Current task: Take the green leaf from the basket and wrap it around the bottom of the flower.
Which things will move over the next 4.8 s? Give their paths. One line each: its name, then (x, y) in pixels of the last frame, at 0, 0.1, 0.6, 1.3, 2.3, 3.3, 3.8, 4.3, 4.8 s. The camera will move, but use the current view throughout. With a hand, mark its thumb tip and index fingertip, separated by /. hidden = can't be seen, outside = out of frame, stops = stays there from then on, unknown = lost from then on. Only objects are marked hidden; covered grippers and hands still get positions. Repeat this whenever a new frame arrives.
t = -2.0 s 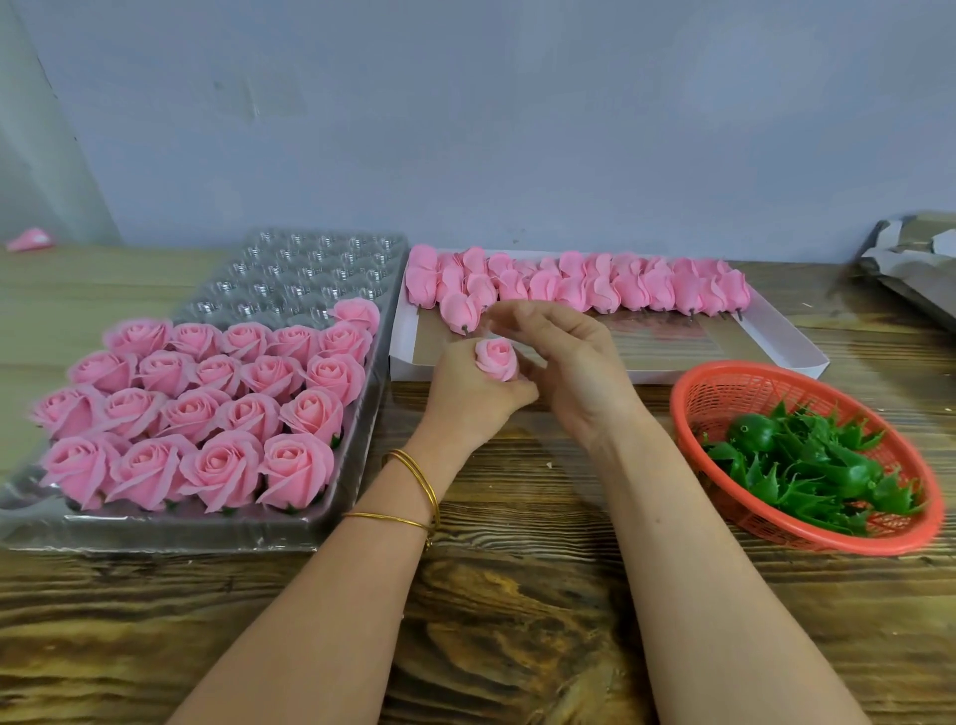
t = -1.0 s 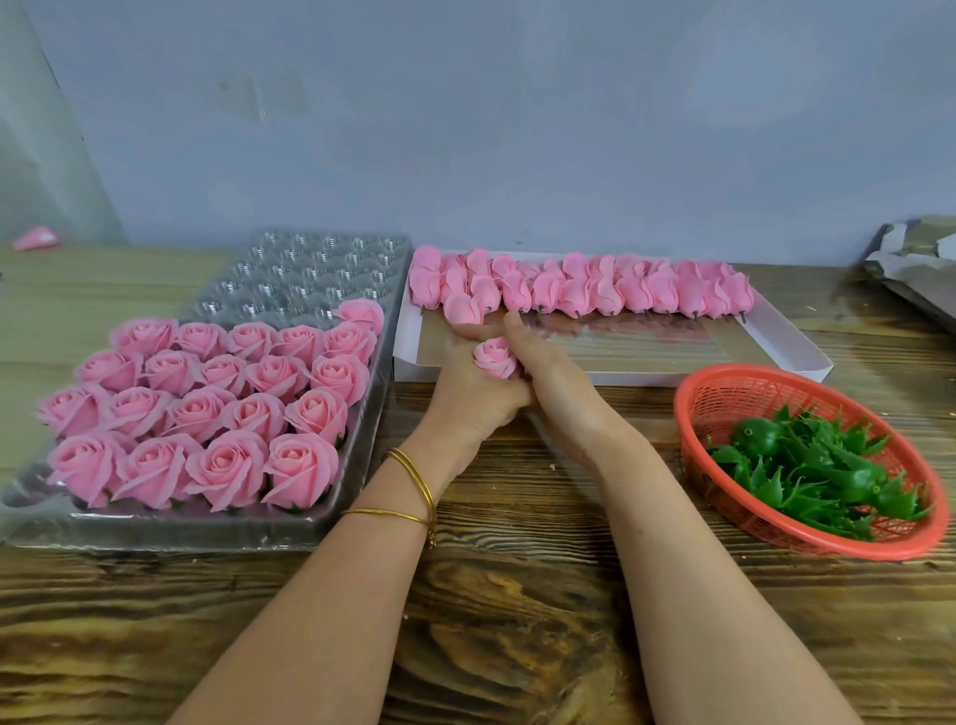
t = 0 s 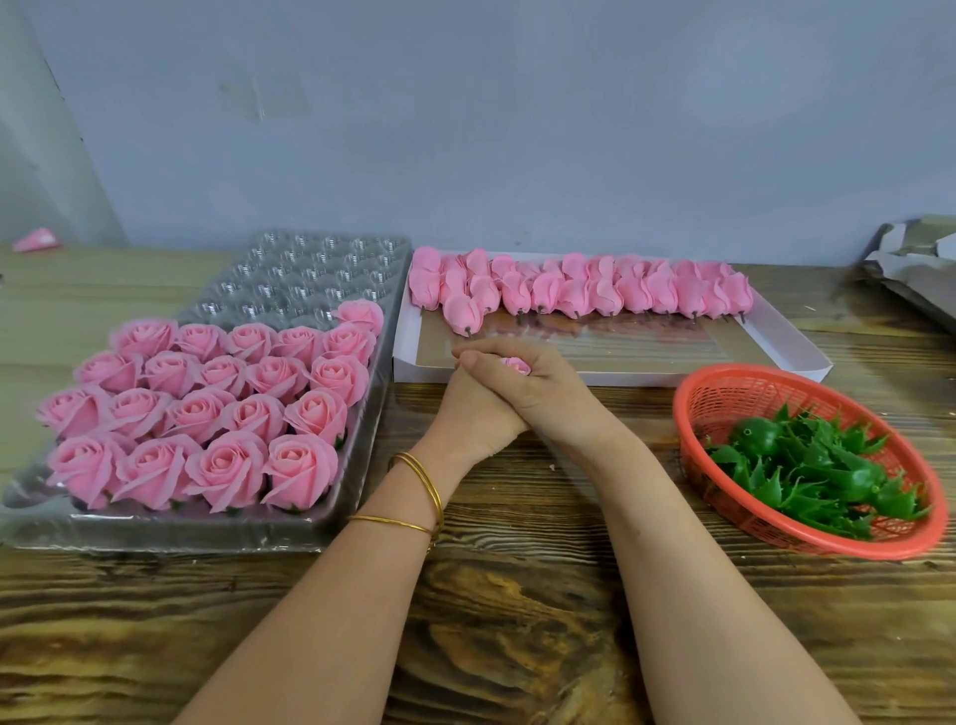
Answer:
pink rose with green base: (514, 366) (515, 367) (502, 361) (496, 358) (510, 363) (453, 336) (452, 334) (462, 337) (472, 341)
left hand: (529, 363)/(543, 370) (533, 374)/(546, 389) (544, 409)/(547, 384) (543, 398)/(553, 355) (532, 390)/(541, 389) (504, 363)/(495, 356) (508, 346)/(493, 351) (526, 338)/(505, 353) (527, 350)/(505, 355)
right hand: (464, 360)/(450, 360) (462, 364)/(450, 356) (505, 312)/(458, 336) (500, 319)/(463, 337) (460, 365)/(454, 354) (467, 364)/(451, 353) (504, 334)/(479, 339) (477, 374)/(460, 355) (480, 389)/(464, 355)

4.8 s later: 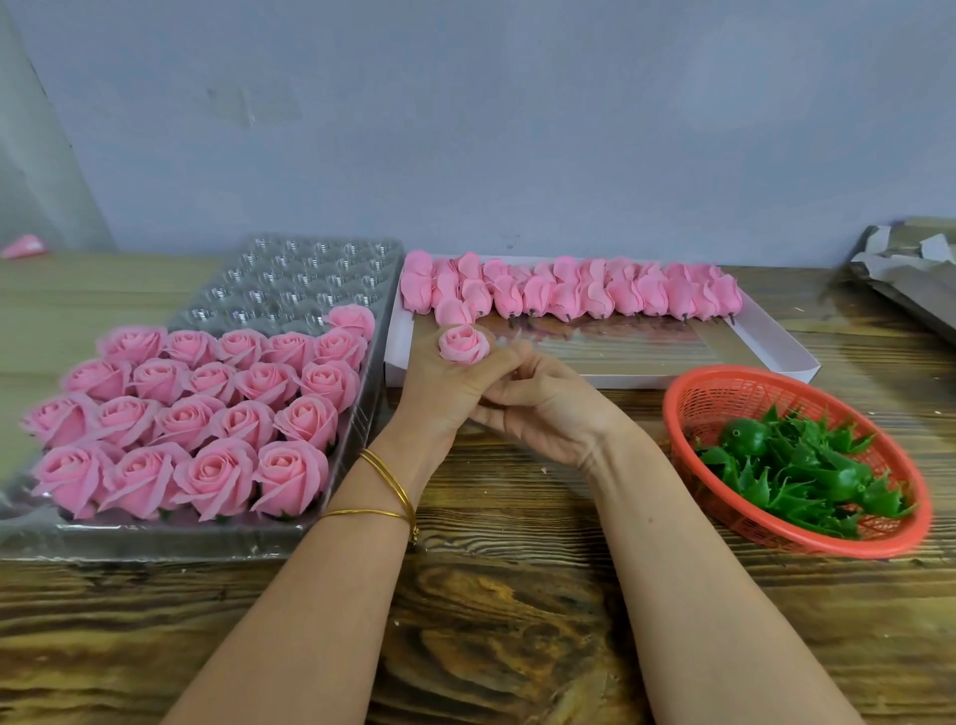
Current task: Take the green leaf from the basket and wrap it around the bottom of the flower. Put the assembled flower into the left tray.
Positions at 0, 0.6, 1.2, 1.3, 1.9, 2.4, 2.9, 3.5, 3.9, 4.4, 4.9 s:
pink rose with green base: (463, 345) (464, 344) (473, 343) (474, 347) (477, 360) (476, 360) hidden hidden hidden (359, 177) (303, 303)
left hand: (518, 354)/(496, 359) (527, 343)/(481, 291) (501, 349)/(464, 293) (495, 351)/(469, 291) (493, 358)/(492, 350) (483, 362)/(482, 350) (484, 356)/(478, 367) (474, 360)/(474, 363) (480, 331)/(480, 338) (383, 183)/(387, 196) (306, 279)/(293, 302)
right hand: (471, 393)/(455, 359) (471, 396)/(452, 357) (494, 388)/(461, 347) (501, 392)/(462, 353) (471, 375)/(453, 365) (484, 391)/(482, 354) (488, 392)/(490, 363) (475, 398)/(483, 365) (496, 372)/(495, 343) (495, 373)/(494, 347) (492, 372)/(490, 349)

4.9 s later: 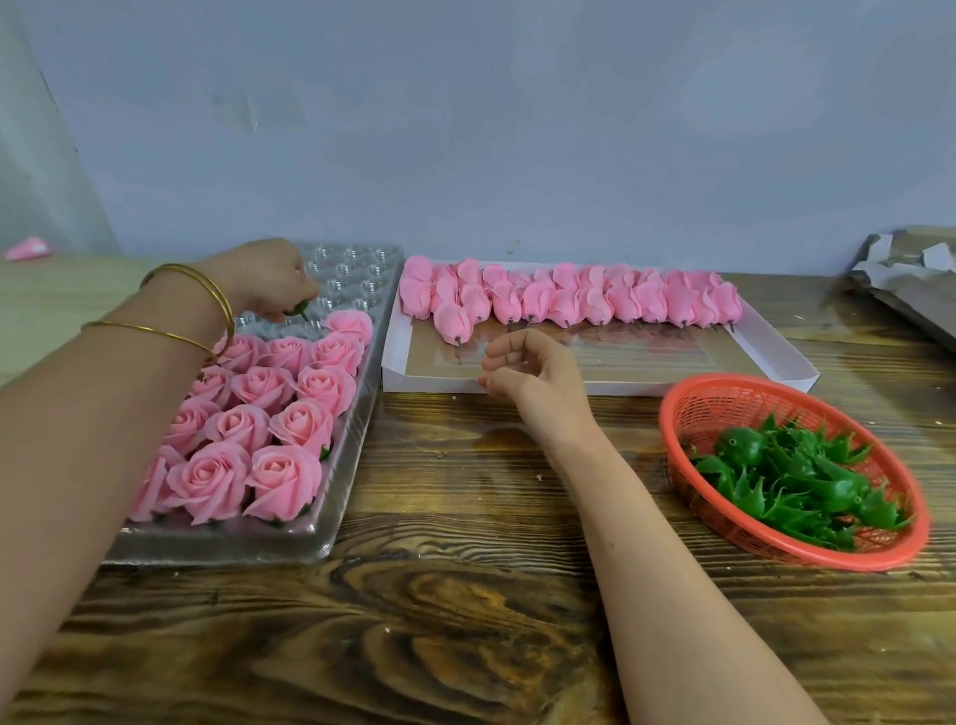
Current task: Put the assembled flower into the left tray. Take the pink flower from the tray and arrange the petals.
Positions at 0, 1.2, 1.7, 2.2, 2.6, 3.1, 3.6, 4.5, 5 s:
pink rose bud: (453, 323) (453, 323) (453, 323) (453, 323) (453, 323) (453, 323) hidden hidden (470, 274)
left hand: (305, 284)/(292, 306) (312, 332)/(301, 350) (341, 331)/(331, 327) (337, 333)/(323, 313) (327, 337)/(318, 299) (422, 245)/(393, 254) (480, 310)/(454, 295) (466, 317)/(440, 302) (472, 272)/(447, 270)
right hand: (488, 378)/(486, 355) (489, 382)/(484, 365) (489, 381)/(484, 365) (489, 382)/(482, 367) (490, 382)/(483, 364) (504, 374)/(496, 359) (499, 372)/(497, 357) (502, 373)/(499, 359) (506, 369)/(502, 355)

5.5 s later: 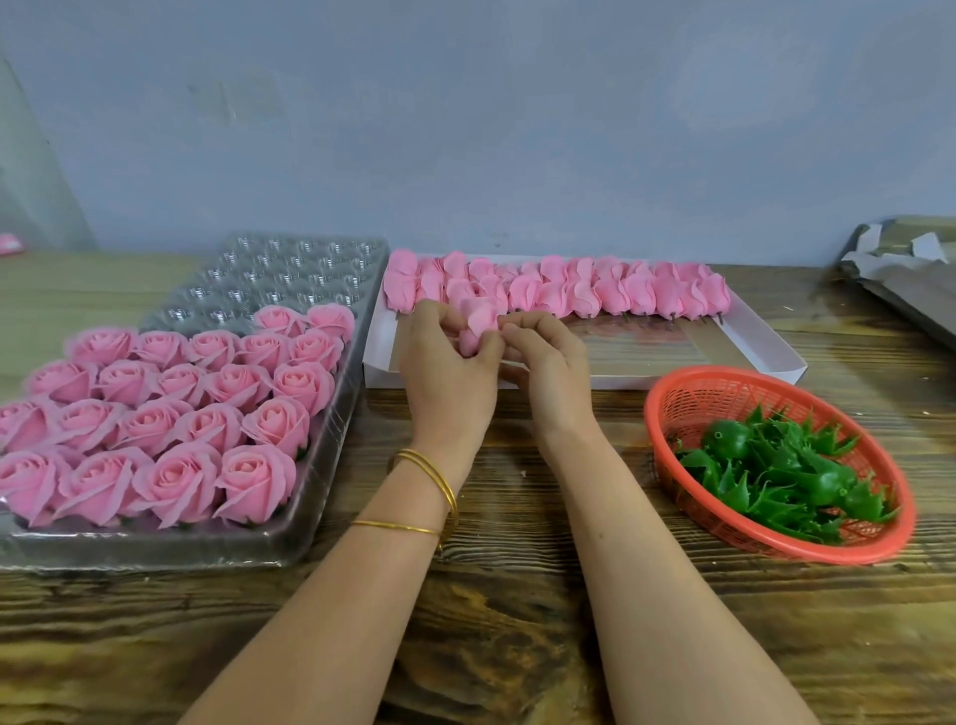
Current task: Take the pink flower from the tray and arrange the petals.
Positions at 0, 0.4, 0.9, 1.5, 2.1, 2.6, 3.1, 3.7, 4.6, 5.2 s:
pink rose bud: (476, 321) (483, 330) (488, 318) (472, 332) (446, 340) (461, 356) (443, 344) stops
left hand: (488, 333)/(468, 326) (486, 366)/(484, 346) (508, 344)/(485, 322) (515, 333)/(513, 311) (502, 331)/(504, 324) (504, 353)/(496, 353) (488, 333)/(473, 354) (495, 340)/(496, 336) (495, 331)/(497, 334) (492, 321)/(504, 328)
right hand: (501, 338)/(499, 334) (471, 344)/(495, 335) (489, 341)/(495, 328) (488, 346)/(467, 325) (503, 328)/(491, 320) (463, 350)/(465, 335) (487, 374)/(473, 348) (452, 399)/(463, 329) (450, 399)/(453, 335) (448, 411)/(448, 347)

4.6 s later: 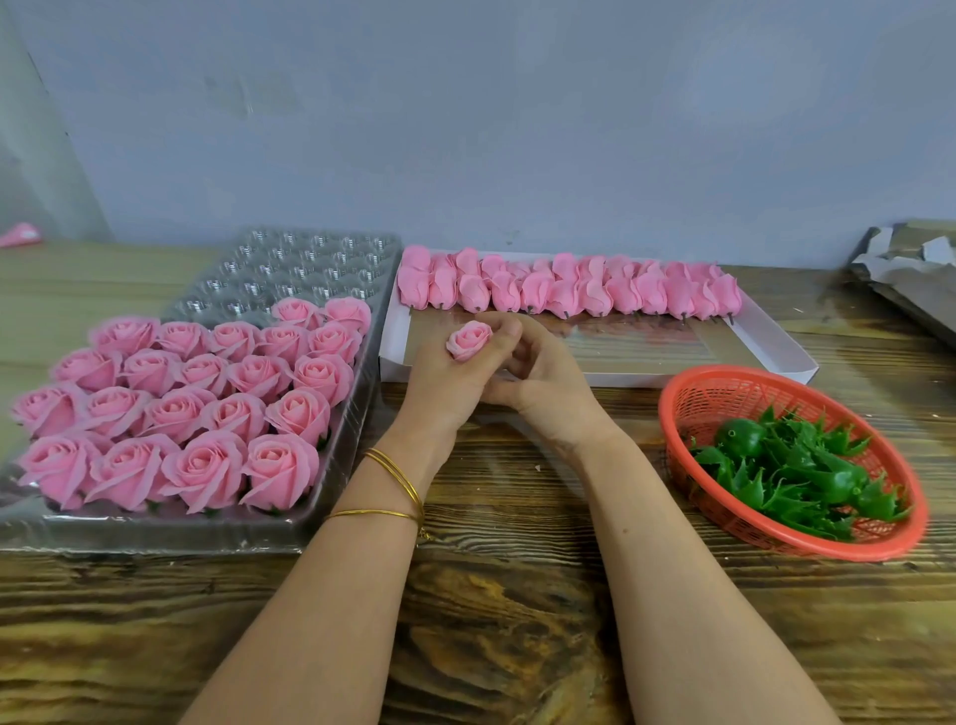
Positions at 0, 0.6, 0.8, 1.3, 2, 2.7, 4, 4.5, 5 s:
pink rose bud: (469, 339) (468, 341) (470, 342) (468, 344) (469, 344) (469, 346) (469, 350) (471, 358) (470, 362)
left hand: (512, 327)/(515, 330) (510, 317)/(522, 324) (516, 326)/(518, 332) (510, 317)/(524, 343) (516, 333)/(524, 337) (520, 342)/(525, 351) (507, 330)/(508, 352) (517, 338)/(522, 358) (519, 338)/(523, 365)
right hand: (466, 394)/(471, 330) (465, 405)/(464, 342) (464, 399)/(466, 334) (471, 401)/(464, 348) (472, 396)/(467, 341) (474, 399)/(469, 340) (493, 342)/(490, 320) (472, 348)/(483, 325) (472, 356)/(481, 333)

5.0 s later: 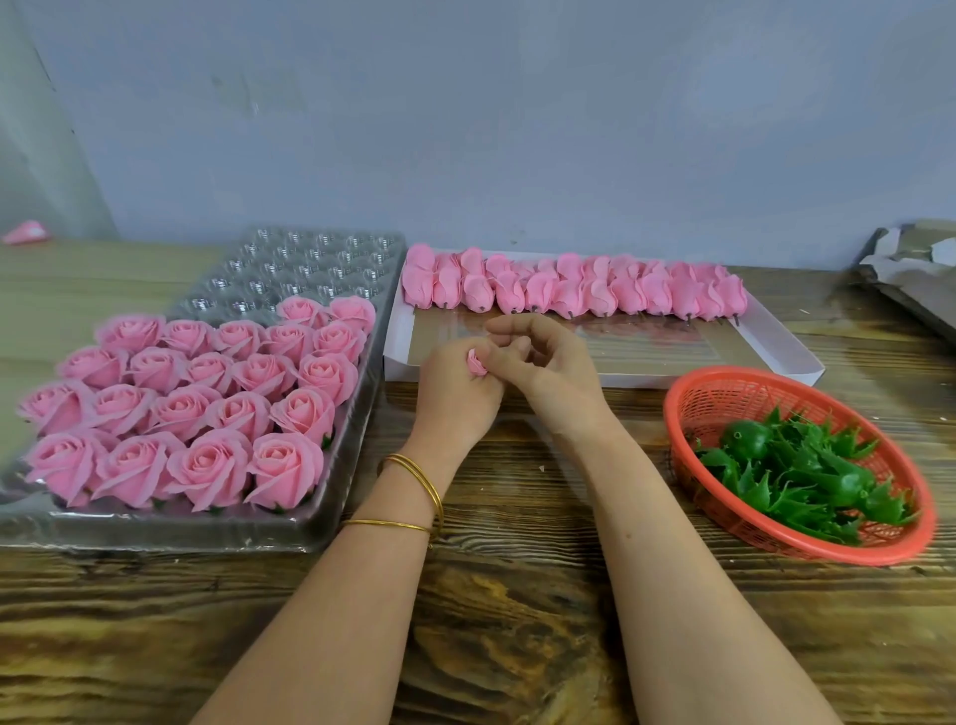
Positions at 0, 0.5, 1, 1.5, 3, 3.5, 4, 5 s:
pink rose bud: (475, 362) (453, 340) (464, 343) (466, 343) (472, 345) (474, 345) (468, 341) (466, 341)
left hand: (524, 338)/(528, 365) (487, 309)/(484, 340) (513, 320)/(508, 328) (506, 305)/(510, 351) (521, 317)/(521, 350) (517, 317)/(519, 352) (500, 304)/(509, 357) (501, 302)/(509, 359)
right hand: (477, 355)/(486, 332) (491, 392)/(480, 360) (470, 401)/(463, 359) (463, 404)/(463, 354) (473, 395)/(458, 354) (471, 397)/(464, 351) (470, 406)/(465, 356) (467, 400)/(473, 356)

